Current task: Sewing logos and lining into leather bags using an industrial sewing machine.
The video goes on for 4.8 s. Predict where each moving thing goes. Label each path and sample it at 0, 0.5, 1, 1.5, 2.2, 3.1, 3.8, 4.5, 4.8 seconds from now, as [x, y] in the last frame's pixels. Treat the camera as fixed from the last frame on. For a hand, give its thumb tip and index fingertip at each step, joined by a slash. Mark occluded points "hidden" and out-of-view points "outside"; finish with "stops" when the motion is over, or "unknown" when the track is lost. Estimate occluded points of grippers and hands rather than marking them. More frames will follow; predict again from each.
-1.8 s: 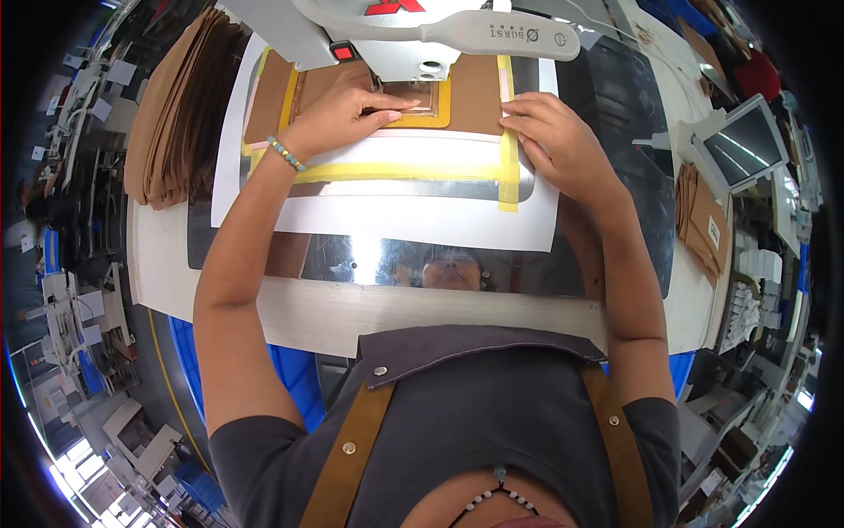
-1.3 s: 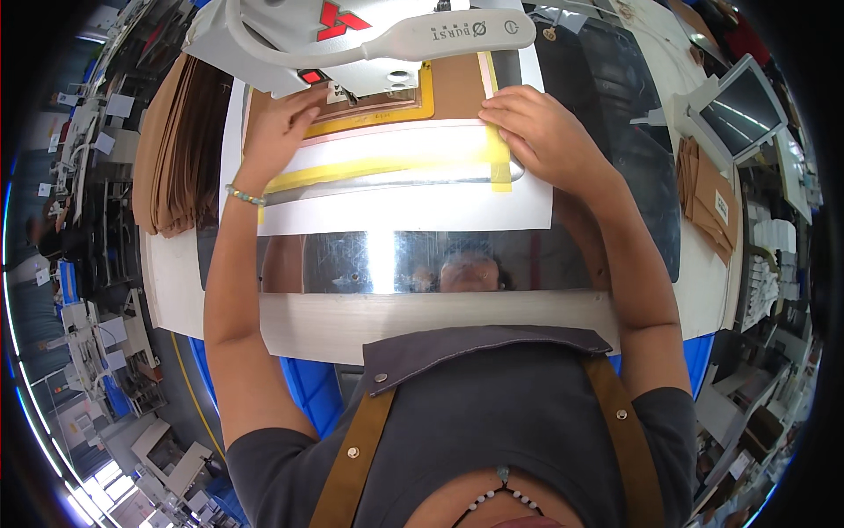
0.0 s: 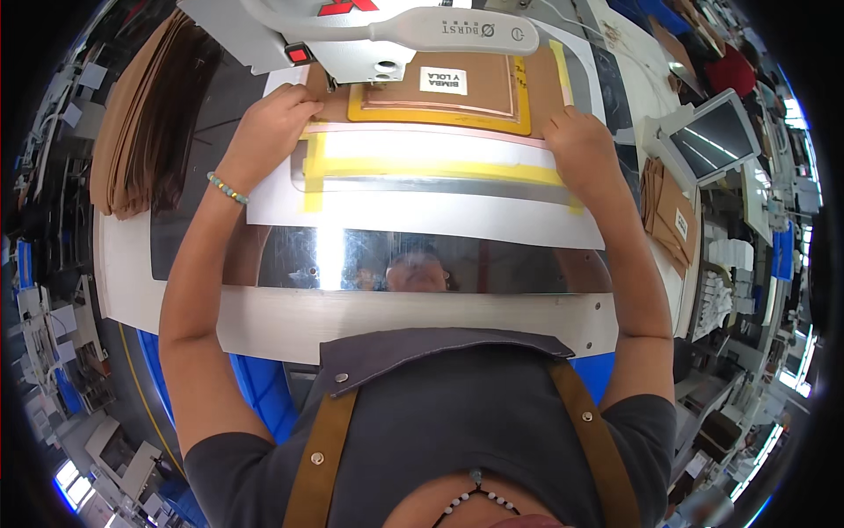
brown leather panel with logo pocket: [438, 87] [389, 148] [299, 287] [297, 298] [299, 297] [272, 309] [185, 375] [221, 382] [221, 382]
left hand: [302, 118]/[313, 105] [233, 206]/[242, 186] [254, 283]/[230, 239] [262, 285]/[237, 248] [258, 283]/[225, 242] [237, 279]/[225, 282] [198, 392]/[200, 393] [217, 367]/[206, 353] [123, 324]/[116, 316]
right hand: [557, 139]/[551, 137] [579, 197]/[577, 192] [357, 288]/[350, 279] [272, 277]/[271, 274] [270, 266]/[274, 266] [300, 246]/[281, 235] [476, 180]/[460, 166] [469, 197]/[454, 184] [449, 199]/[438, 185]

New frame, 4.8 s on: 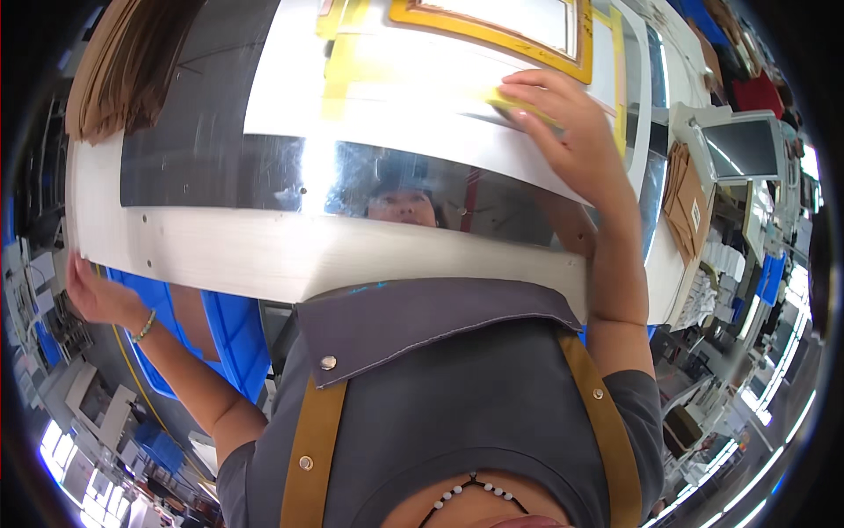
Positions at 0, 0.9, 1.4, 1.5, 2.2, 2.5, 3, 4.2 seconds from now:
white lining strip: hidden [455, 57] [455, 57] [447, 57] [532, 58] [532, 36] [471, 16] [487, 13]
left hand: [81, 257]/[75, 248] [379, 73]/[385, 41] [382, 70]/[376, 58] [380, 66]/[376, 59] [374, 59]/[381, 46] [381, 64]/[373, 25] [394, 72]/[374, 27] [386, 60]/[375, 21]
right hand: [521, 113]/[510, 96] [531, 94]/[528, 78] [472, 94]/[464, 83] [472, 91]/[463, 76] [495, 32]/[481, 33] outside [425, 10]/[422, 0] [547, 47]/[543, 42]

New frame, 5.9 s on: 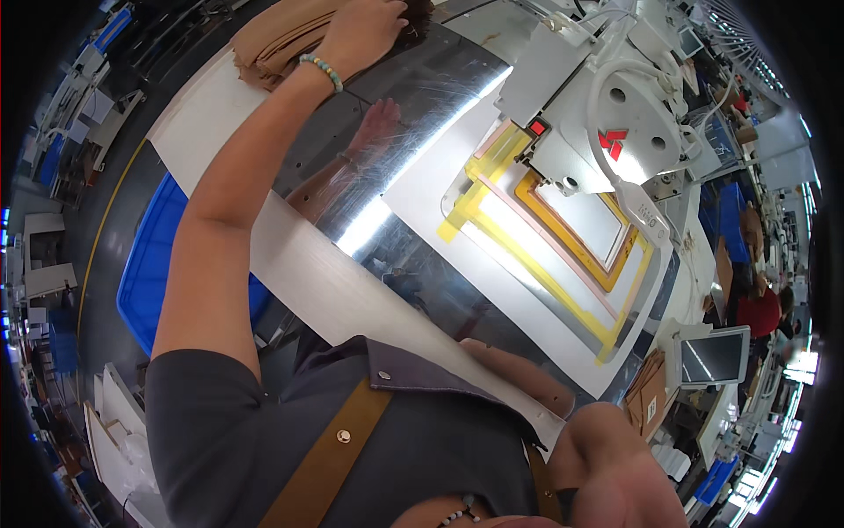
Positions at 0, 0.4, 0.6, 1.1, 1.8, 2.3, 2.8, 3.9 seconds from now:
large brown leather panel: hidden hidden hidden hidden [386, 159] [365, 143] [393, 141] [500, 170]
stack of brown leather panels: [310, 37] [310, 37] [353, 45] [342, 45] [334, 86] [325, 67] [309, 43] [324, 45]
left hand: [391, 30]/[393, 14] [334, 11]/[336, 10] [350, 5]/[348, 4] outside [377, 185]/[389, 179] [375, 85]/[379, 68] [370, 90]/[370, 60] [405, 148]/[426, 136]

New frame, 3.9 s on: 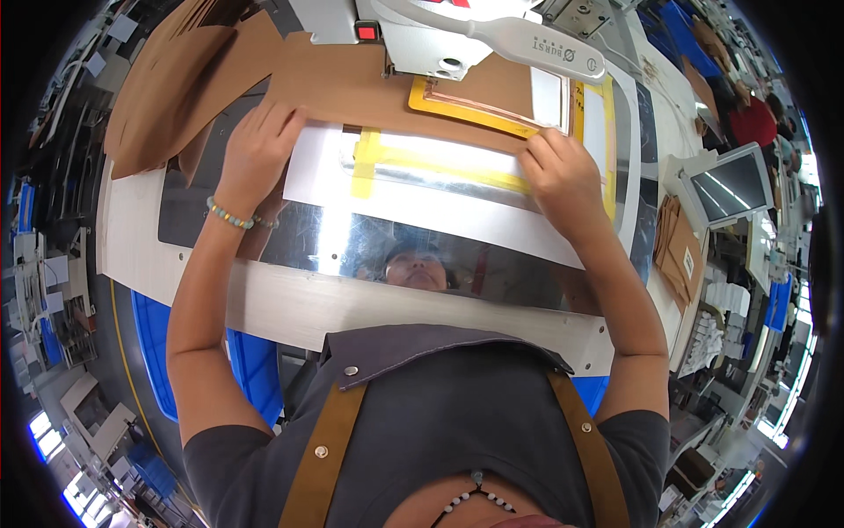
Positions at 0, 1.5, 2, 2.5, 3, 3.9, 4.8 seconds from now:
large brown leather panel: [402, 90] [497, 95] stops
small brown pocket piece with logo: [682, 253] [682, 253] [682, 253] [682, 253] [682, 253] [652, 147] [477, 82]
left hand: [288, 130]/[298, 107] [354, 135]/[363, 96] [363, 142]/[370, 101] [361, 141]/[375, 103] [348, 137]/[364, 103] [343, 117]/[355, 87] [385, 71]/[405, 54]
right hand: [533, 167]/[533, 165] [584, 198]/[597, 167] [593, 197]/[601, 166] [594, 198]/[601, 168] [587, 199]/[600, 171] [670, 162]/[667, 152] [497, 85]/[487, 78]

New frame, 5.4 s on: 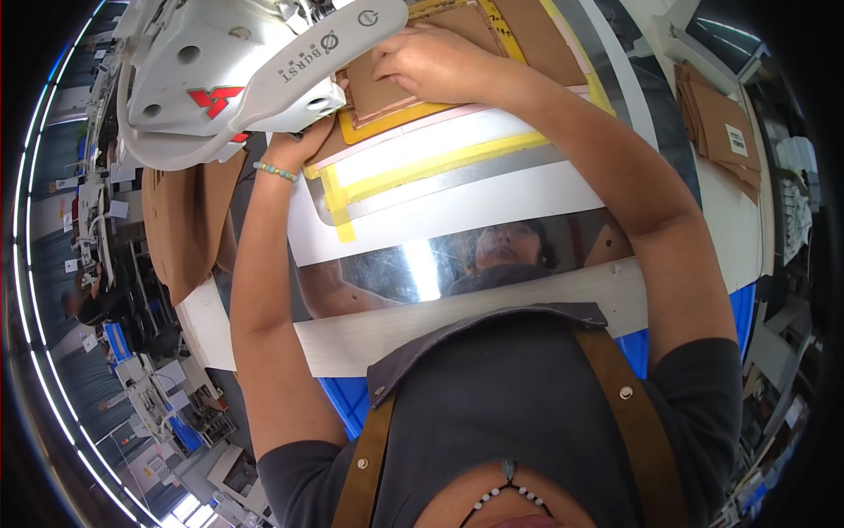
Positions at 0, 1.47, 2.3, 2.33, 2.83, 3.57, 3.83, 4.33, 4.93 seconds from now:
small brown pocket piece with logo: [409, 66] [424, 63] [440, 109] [441, 111] [449, 122] [449, 124] [449, 122] [439, 124] [431, 128]
left hand: [338, 96]/[344, 80] [316, 72]/[329, 60] [273, 146]/[283, 136] [272, 150]/[284, 139] [325, 170]/[336, 154] [394, 162]/[389, 124] [402, 162]/[394, 122] [392, 163]/[387, 122] [447, 150]/[442, 115]
right hand: [403, 73]/[385, 72] [383, 98]/[366, 105] [401, 108]/[376, 117] [402, 110]/[379, 119] [463, 104]/[438, 97] [531, 108]/[506, 94] [532, 101]/[508, 84] [521, 102]/[501, 83] [514, 102]/[499, 92]

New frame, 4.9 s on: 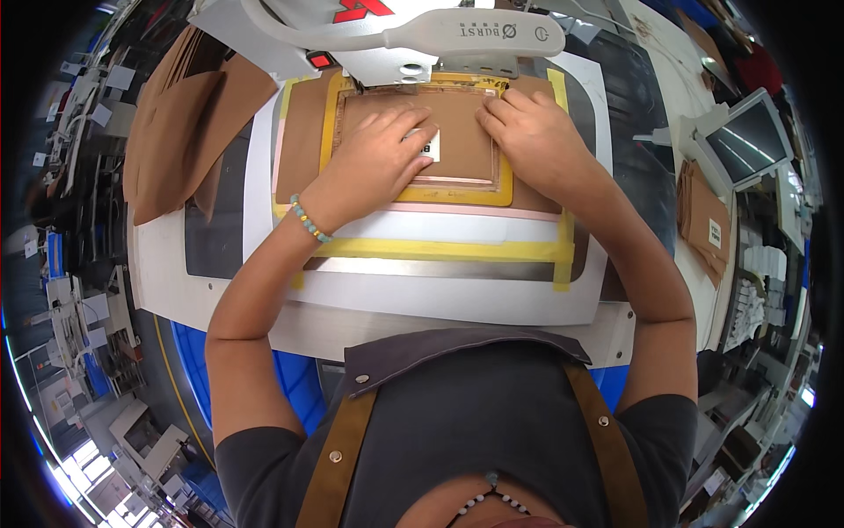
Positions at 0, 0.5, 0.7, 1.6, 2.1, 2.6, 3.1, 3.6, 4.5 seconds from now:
small brown pocket piece with logo: [417, 135] [425, 135] [435, 136] [428, 144] [413, 139] [413, 120] [421, 80] [428, 85] [452, 93]
left hand: [424, 159]/[432, 125] [468, 158]/[483, 123] [472, 152]/[486, 119] [445, 202]/[463, 177] [437, 185]/[453, 171] [437, 161]/[458, 151] [437, 123]/[449, 114] [377, 106]/[387, 95] [238, 119]/[237, 100]
right hand: [503, 135]/[493, 122] [516, 137]/[497, 117] [532, 147]/[507, 129] [583, 194]/[557, 186] [562, 155]/[541, 145] [578, 140]/[557, 129] [572, 142]/[552, 130] [556, 154]/[539, 142] [544, 216]/[529, 194]

